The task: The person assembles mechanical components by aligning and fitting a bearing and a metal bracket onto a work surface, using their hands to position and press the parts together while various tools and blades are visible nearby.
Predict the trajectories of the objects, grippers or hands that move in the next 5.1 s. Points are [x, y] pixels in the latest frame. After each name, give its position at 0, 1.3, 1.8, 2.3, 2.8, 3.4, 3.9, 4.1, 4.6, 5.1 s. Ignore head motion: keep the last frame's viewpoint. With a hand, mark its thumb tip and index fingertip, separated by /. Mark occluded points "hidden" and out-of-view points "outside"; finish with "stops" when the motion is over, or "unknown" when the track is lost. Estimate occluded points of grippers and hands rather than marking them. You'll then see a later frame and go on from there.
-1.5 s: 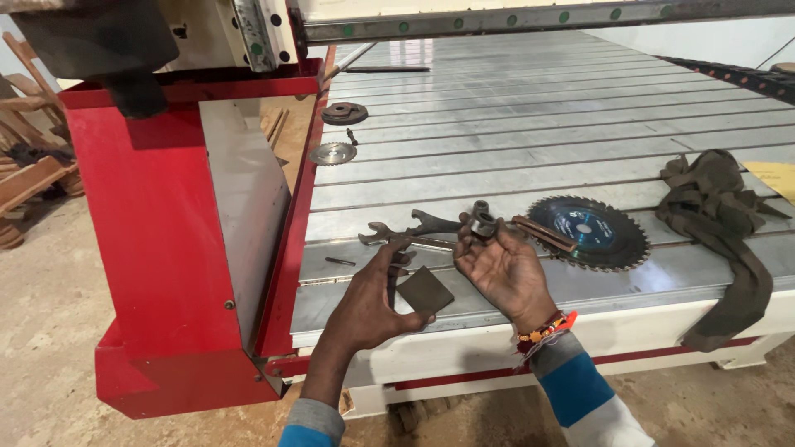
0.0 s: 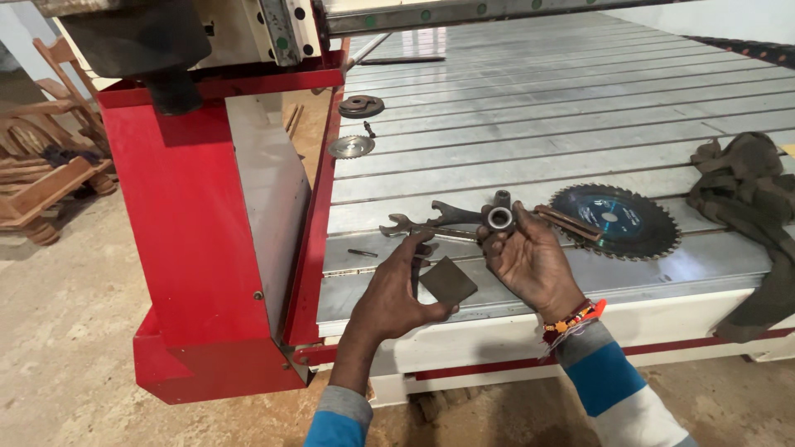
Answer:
small steel bearing ring: [498, 219] [492, 226] [481, 231] [463, 241] [436, 274] [430, 275] [429, 278] [429, 278] [435, 278] [425, 272]
left hand: [452, 313]/[428, 232] [447, 314]/[425, 231] [447, 315]/[424, 233] [438, 309]/[418, 228] [432, 313]/[412, 227] [435, 312]/[407, 221] [433, 313]/[411, 222] [434, 313]/[407, 219] [432, 311]/[410, 220] [441, 312]/[421, 226]
right hand: [521, 206]/[491, 213] [502, 225]/[483, 224] [491, 229]/[471, 230] [472, 232]/[462, 235] [432, 281]/[432, 266] [429, 281]/[436, 270] [432, 290]/[433, 272] [427, 284]/[436, 272] [433, 287]/[428, 265] [434, 276]/[430, 257]

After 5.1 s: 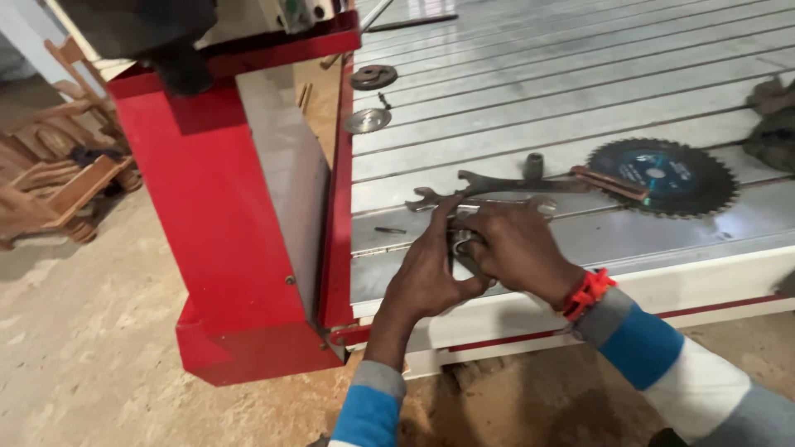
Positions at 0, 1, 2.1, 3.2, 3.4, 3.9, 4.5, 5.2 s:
small steel bearing ring: [466, 243] [496, 252] [492, 251] [473, 246] [476, 248] [472, 247] [503, 256] [499, 253]
left hand: [488, 285]/[460, 195] [496, 286]/[461, 190] [491, 285]/[458, 193] [492, 281]/[467, 202] [499, 284]/[473, 201] stops
right hand: [477, 247]/[471, 227] [494, 264]/[487, 240] [489, 259]/[481, 238] [482, 252]/[468, 230] [485, 254]/[478, 236] [480, 249]/[468, 232] [497, 265]/[490, 248] [495, 259]/[490, 242]

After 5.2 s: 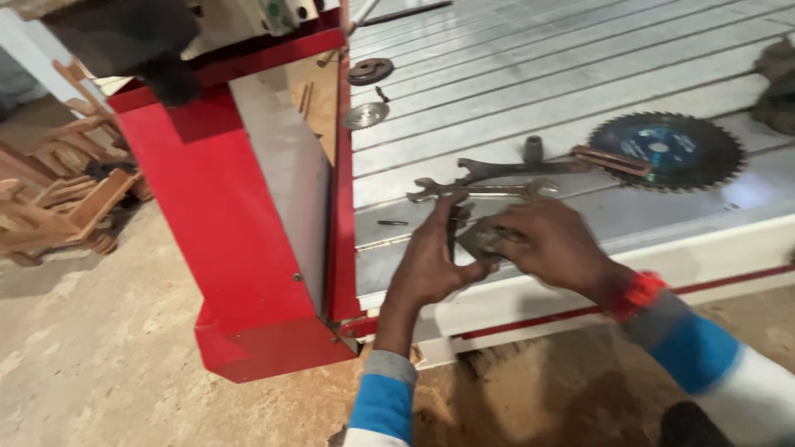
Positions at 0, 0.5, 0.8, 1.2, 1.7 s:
small steel bearing ring: [493, 237] [475, 238] [484, 243] stops
left hand: [495, 268]/[466, 189] [486, 265]/[457, 187] [485, 265]/[455, 186] [479, 262]/[451, 182] [481, 264]/[450, 182]

